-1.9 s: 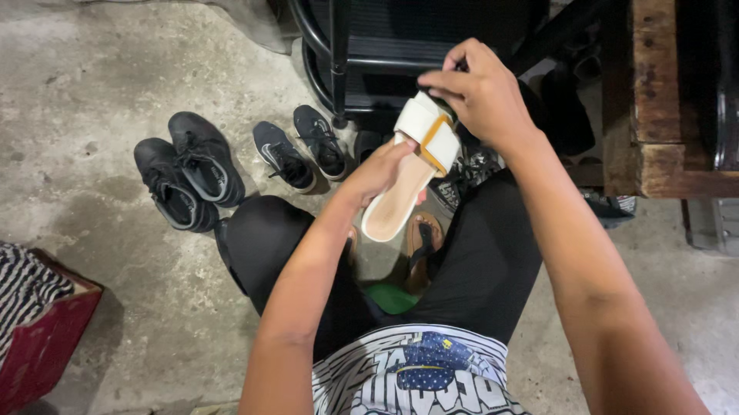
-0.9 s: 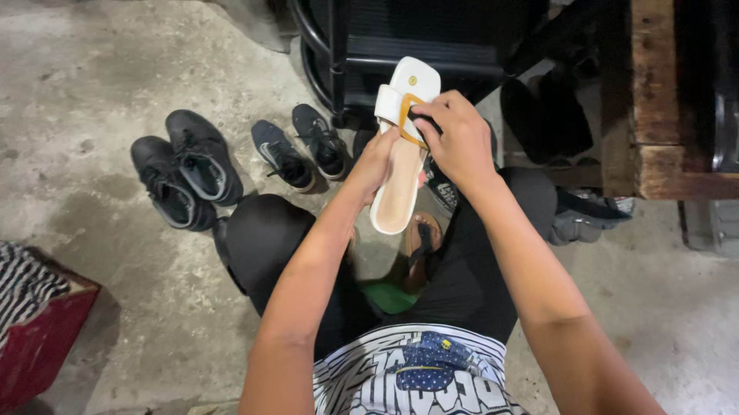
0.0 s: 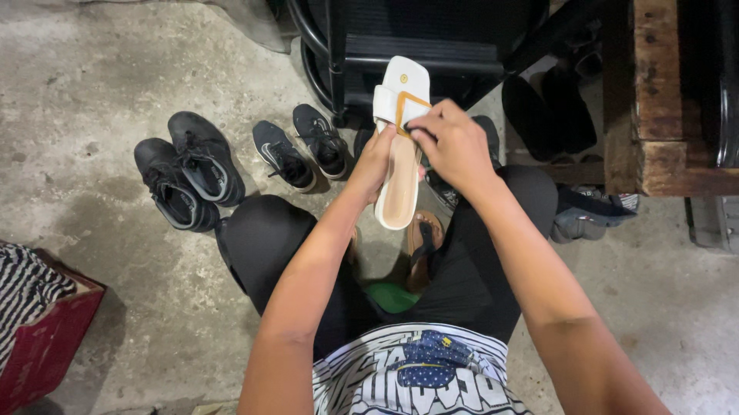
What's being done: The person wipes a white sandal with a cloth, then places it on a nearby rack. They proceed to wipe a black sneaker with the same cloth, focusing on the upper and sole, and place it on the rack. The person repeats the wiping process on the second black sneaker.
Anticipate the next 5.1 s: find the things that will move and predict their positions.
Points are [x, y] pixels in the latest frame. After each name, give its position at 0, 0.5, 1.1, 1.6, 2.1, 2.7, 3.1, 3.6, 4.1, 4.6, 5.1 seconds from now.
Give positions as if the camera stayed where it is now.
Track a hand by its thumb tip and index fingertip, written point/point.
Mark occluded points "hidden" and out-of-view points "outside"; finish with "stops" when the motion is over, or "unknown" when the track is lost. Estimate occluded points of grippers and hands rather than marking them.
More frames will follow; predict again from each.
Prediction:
white sandal with orange buckle: [401, 143] [401, 146] [402, 149] [401, 146] [402, 144] [407, 147] [411, 156] [413, 163] [412, 160] [397, 145] [391, 140]
black cloth: [426, 136] [416, 121] [416, 124] [430, 119] [441, 127] [451, 94] [454, 85] [445, 90] [465, 97] [416, 173] [410, 145]
left hand: [392, 125]/[410, 129] [397, 124]/[412, 129] [399, 131]/[413, 134] [391, 123]/[408, 126] [389, 121]/[414, 133] [395, 126]/[421, 142] [407, 134]/[426, 147] [410, 139]/[435, 149] [402, 129]/[433, 146] [387, 123]/[418, 141] [374, 119]/[407, 126]
right hand: [415, 134]/[413, 124] [406, 118]/[402, 108] [405, 123]/[402, 113] [418, 119]/[418, 106] [428, 124]/[429, 112] [445, 82]/[443, 69] [440, 98]/[431, 87] [434, 107]/[424, 101] [453, 93]/[454, 75] [408, 161]/[402, 152] [405, 152]/[405, 128]

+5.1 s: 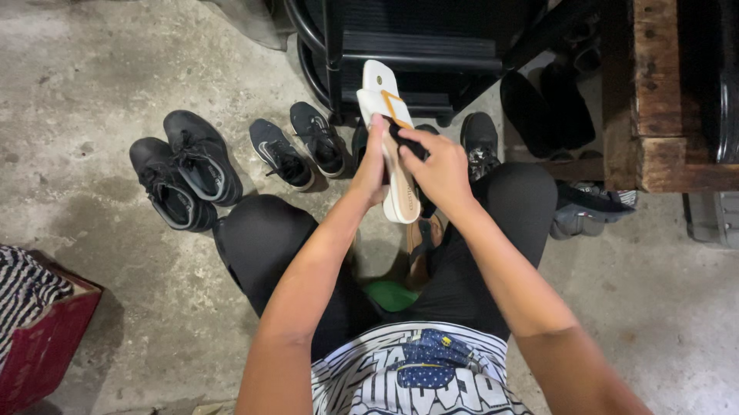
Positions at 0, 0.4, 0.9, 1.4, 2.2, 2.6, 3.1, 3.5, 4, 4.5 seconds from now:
white sandal with orange buckle: [390, 141] [382, 137] [382, 139] [381, 138] [377, 137] [376, 132] [367, 123] [376, 129] stops
black cloth: [410, 146] [398, 144] [385, 125] [384, 117] [392, 119] [391, 119] [391, 143] [391, 149] [386, 148] [390, 173]
left hand: [374, 120]/[407, 127] [342, 117]/[393, 114] [352, 116]/[393, 115] [350, 118]/[390, 115] [346, 118]/[389, 117] [348, 115]/[388, 117] [329, 105]/[375, 107] [345, 104]/[388, 108] [349, 106]/[389, 112] [344, 108]/[384, 116]
right hand: [405, 153]/[405, 129] [401, 168]/[387, 144] [393, 150]/[376, 126] [388, 138]/[373, 115] [389, 142]/[384, 116] [394, 141]/[386, 117] [401, 164]/[380, 140] [400, 160]/[376, 149] [387, 159]/[373, 151] [384, 176]/[375, 167]

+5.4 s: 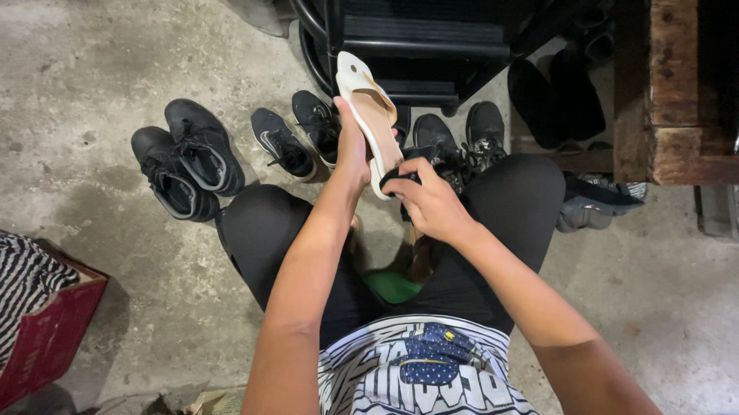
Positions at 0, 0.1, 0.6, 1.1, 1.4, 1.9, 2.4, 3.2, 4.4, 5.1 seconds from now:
black cloth: [400, 182] [399, 178] [397, 142] [406, 118] [411, 160] [418, 180] [419, 185] [414, 198] [405, 190] [416, 162]
left hand: [334, 101]/[380, 108] [335, 100]/[382, 104] [344, 101]/[390, 101] [344, 98]/[391, 99] [331, 101]/[394, 99] [334, 102]/[397, 102] [324, 107]/[377, 105] [336, 100]/[373, 108] [358, 103]/[363, 97] [332, 119]/[365, 117]
right hand: [403, 198]/[387, 188] [399, 189]/[384, 178] [396, 147]/[388, 127] [405, 126]/[401, 109] [406, 153]/[400, 139] [414, 170]/[408, 157] [412, 176]/[407, 163] [405, 190]/[397, 175] [401, 200]/[390, 187] [408, 197]/[395, 181]

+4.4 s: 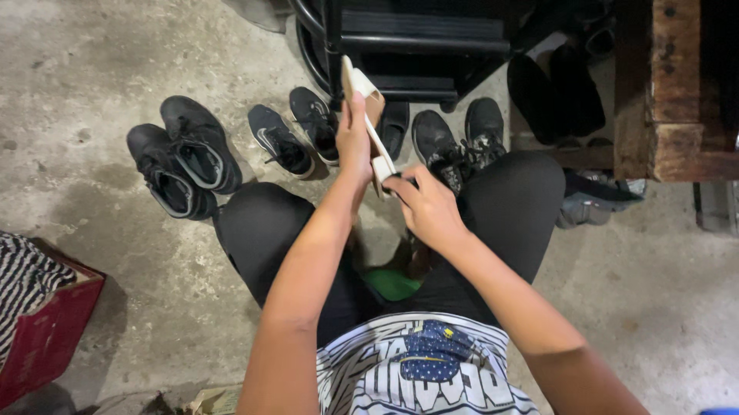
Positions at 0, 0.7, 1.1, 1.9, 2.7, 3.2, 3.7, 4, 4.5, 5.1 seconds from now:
white sandal with orange buckle: [368, 126] [361, 128] [371, 132] [370, 113] [378, 114] [389, 121] [389, 124] [388, 124] [385, 116] [402, 105]
black cloth: [403, 187] [414, 158] [411, 179] [414, 205] [415, 197] [423, 180] [428, 169] [427, 154] [434, 184] [450, 194]
left hand: [354, 98]/[360, 92] [328, 115]/[362, 113] [360, 113]/[389, 115] [360, 95]/[384, 103] [377, 105]/[396, 114] [394, 118]/[408, 116] [393, 122]/[407, 120] [391, 120]/[402, 115] [386, 101]/[399, 98] [383, 77]/[420, 81]
right hand: [399, 197]/[387, 184] [406, 193]/[393, 178] [414, 165]/[418, 153] [407, 198]/[411, 184] [412, 189]/[410, 177] [418, 169]/[413, 158] [422, 159]/[418, 147] [418, 148]/[415, 134] [398, 198]/[423, 155] [405, 193]/[453, 131]

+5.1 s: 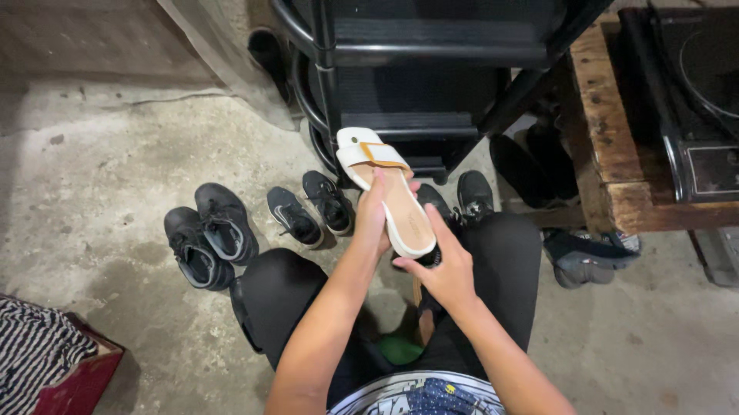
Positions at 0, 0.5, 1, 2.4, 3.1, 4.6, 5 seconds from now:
white sandal with orange buckle: [390, 190] [455, 131] [535, 49] outside outside hidden hidden
black cloth: [432, 261] [481, 247] [528, 208] outside outside [436, 184] [414, 202]
left hand: [376, 170]/[408, 172] [408, 167]/[443, 152] [465, 150]/[494, 132] outside outside [396, 184]/[398, 202] [378, 200]/[382, 208]
right hand: [394, 261]/[429, 208] [462, 221]/[507, 180] [494, 172]/[565, 141] outside outside [431, 160]/[447, 151] [412, 188]/[423, 162]

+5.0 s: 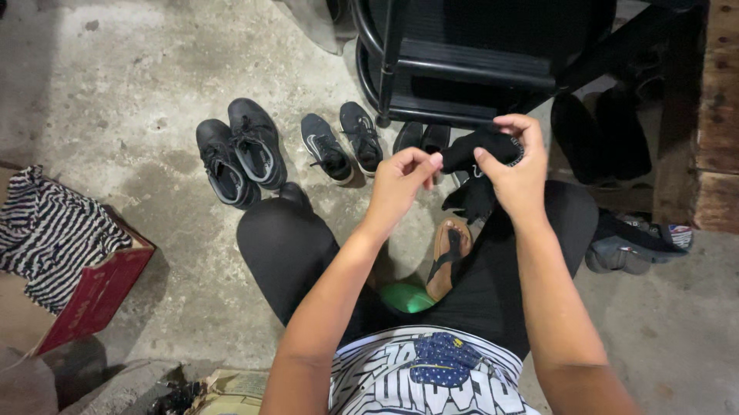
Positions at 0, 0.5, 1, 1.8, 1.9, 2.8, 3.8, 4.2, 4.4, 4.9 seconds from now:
black cloth: [477, 167] [424, 177] [401, 179] [400, 179] [401, 174] [395, 186] [399, 181] [412, 156] [420, 151] [436, 142]
black sneaker with white swoosh: [327, 149] [327, 149] [327, 149] [312, 145] [312, 144] [329, 169] [339, 159] [374, 148] [378, 137] [385, 125]
left hand: [436, 159]/[438, 169] [378, 165]/[391, 167] [359, 176]/[354, 173] [354, 189]/[352, 182] [353, 187]/[351, 185] [335, 190]/[343, 188] [339, 189]/[346, 185] [379, 182]/[380, 180] [388, 175]/[398, 167] [406, 158]/[412, 155]
right hand: [477, 151]/[499, 123] [429, 165]/[433, 150] [404, 169]/[406, 155] [404, 169]/[406, 153] [408, 165]/[411, 150] [394, 184]/[393, 169] [398, 176]/[400, 161] [407, 153]/[413, 139] [415, 152]/[415, 139] [436, 137]/[440, 125]

